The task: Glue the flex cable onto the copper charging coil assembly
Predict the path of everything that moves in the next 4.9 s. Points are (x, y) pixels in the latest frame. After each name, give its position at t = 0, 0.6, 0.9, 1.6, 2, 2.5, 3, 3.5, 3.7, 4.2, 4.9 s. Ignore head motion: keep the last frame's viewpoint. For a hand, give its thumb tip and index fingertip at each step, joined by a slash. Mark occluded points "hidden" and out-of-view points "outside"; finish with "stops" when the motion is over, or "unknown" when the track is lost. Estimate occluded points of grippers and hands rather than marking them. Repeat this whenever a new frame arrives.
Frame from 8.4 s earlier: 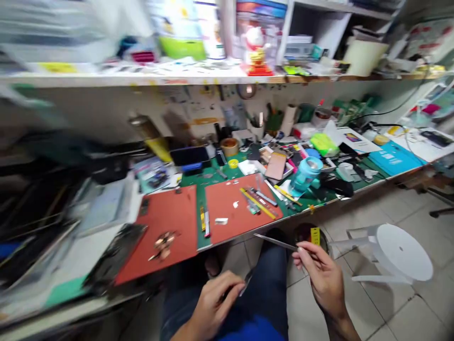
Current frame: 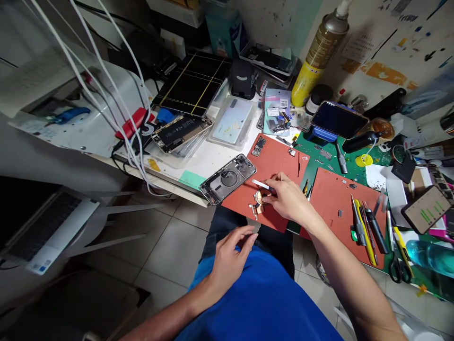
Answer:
metal tweezers: (264, 186) (282, 180) (294, 186) (291, 195) (336, 202) (320, 193) (314, 184) (311, 183) (311, 184) (277, 220) (265, 222)
copper charging coil assembly with flex cable: (261, 198) (271, 196) (273, 196) (275, 197) stops
left hand: (254, 236)/(254, 231) (251, 238)/(252, 232) (252, 238)/(254, 232) (253, 242)/(259, 235) (253, 232)/(260, 225) (252, 219)/(260, 210) (252, 208)/(257, 199) (251, 207)/(256, 197) (252, 205)/(256, 194) (250, 204)/(255, 195) (252, 199)/(257, 193)
right hand: (267, 197)/(260, 191) (272, 192)/(274, 197) (275, 189)/(278, 195) (282, 194)/(283, 201) (335, 194)/(324, 207) (309, 189)/(308, 187) (304, 183)/(302, 181) (302, 181)/(299, 180) (302, 185)/(300, 183) (267, 214)/(269, 203) (259, 214)/(257, 204)

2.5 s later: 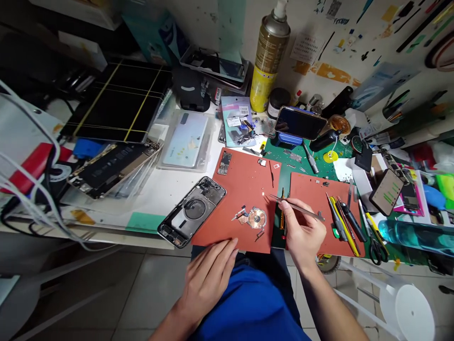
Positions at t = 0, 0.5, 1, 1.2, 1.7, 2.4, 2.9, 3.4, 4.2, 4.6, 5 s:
metal tweezers: (297, 207) (288, 196) (284, 196) (283, 198) (248, 247) (234, 250) (230, 250) (229, 249) (230, 248) (232, 247) (233, 246)
left hand: (231, 251)/(237, 241) (229, 238)/(232, 228) (228, 238)/(231, 227) (228, 235)/(230, 223) (226, 234)/(230, 223) (227, 228)/(231, 220) (228, 228)/(231, 221) (228, 228)/(231, 221) (224, 233)/(232, 221) stops
right hand: (285, 205)/(285, 202) (280, 198)/(277, 196) (277, 197)/(274, 196) (278, 201)/(275, 199) (247, 243)/(244, 235) (237, 245)/(230, 239) (235, 246)/(231, 239) (235, 245)/(230, 240) (234, 245)/(230, 239) (236, 243)/(233, 236) (237, 243)/(234, 235)

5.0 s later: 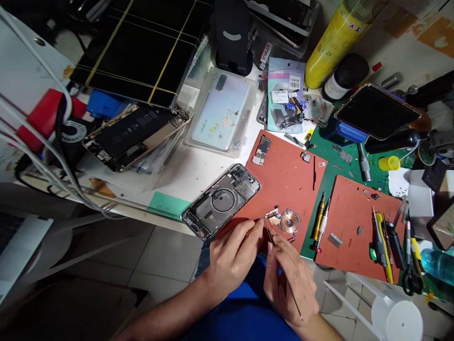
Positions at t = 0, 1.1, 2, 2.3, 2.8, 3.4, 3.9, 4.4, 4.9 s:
metal tweezers: (284, 271) (286, 268) (287, 268) (289, 269) (346, 279) (378, 236) (374, 243) stops
copper charging coil assembly with flex cable: (287, 223) (287, 223) (287, 223) (287, 223) (287, 223) (287, 223) (287, 223) (276, 217) (286, 227)
left hand: (253, 232)/(264, 222) (255, 233)/(265, 222) (255, 234)/(265, 222) (255, 234)/(266, 222) (260, 230)/(262, 227) (263, 236)/(265, 235) (256, 252)/(257, 248) (254, 262)/(256, 259) (259, 247)/(258, 232)
right hand: (271, 251)/(275, 247) (271, 251)/(279, 245) (271, 251)/(280, 244) (271, 253)/(281, 246) (320, 268)/(328, 265) (372, 245)/(362, 244) (325, 241)/(318, 233) (278, 211)/(272, 215) (283, 220)/(282, 228)

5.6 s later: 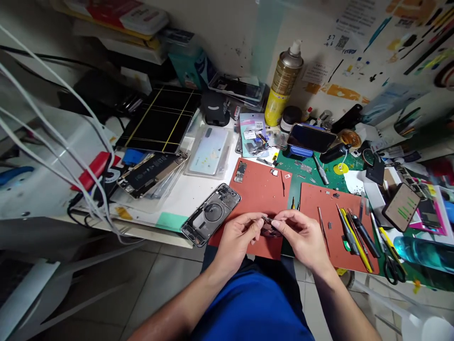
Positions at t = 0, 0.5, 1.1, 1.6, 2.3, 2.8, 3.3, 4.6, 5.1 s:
metal tweezers: (323, 229) (323, 229) (323, 229) (323, 229) (322, 219) (352, 240) (298, 242) (298, 245) (304, 247)
left hand: (264, 220)/(265, 217) (266, 225)/(267, 224) (263, 228)/(266, 229) (262, 230)/(264, 230) stops
right hand: (274, 222)/(274, 223) (279, 230)/(276, 229) (278, 234)/(275, 233) (277, 236)/(273, 233) (323, 225)/(323, 228) (342, 239)/(344, 234) (299, 244)/(299, 241) (295, 246)/(297, 243) (303, 247)/(305, 246)

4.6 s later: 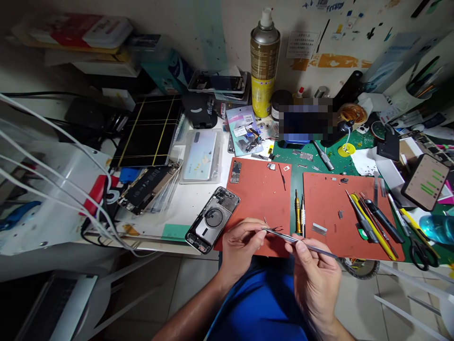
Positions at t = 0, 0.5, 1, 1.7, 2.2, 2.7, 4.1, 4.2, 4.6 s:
metal tweezers: (302, 244) (308, 246) (314, 243) (386, 189) (401, 199) (328, 248) (305, 245) (306, 245) (388, 231)
left hand: (262, 231)/(265, 231) (261, 232)/(264, 230) (261, 231)/(263, 230) (258, 229)/(256, 227) (259, 228)/(257, 226) (261, 232)/(264, 230) stops
right hand: (299, 245)/(302, 241) (308, 246)/(311, 244) (315, 245)/(319, 240) (387, 184)/(379, 182) (397, 196)/(391, 196) (323, 247)/(322, 240) (296, 243)/(296, 239) (297, 242)/(297, 240) (378, 223)/(378, 224)

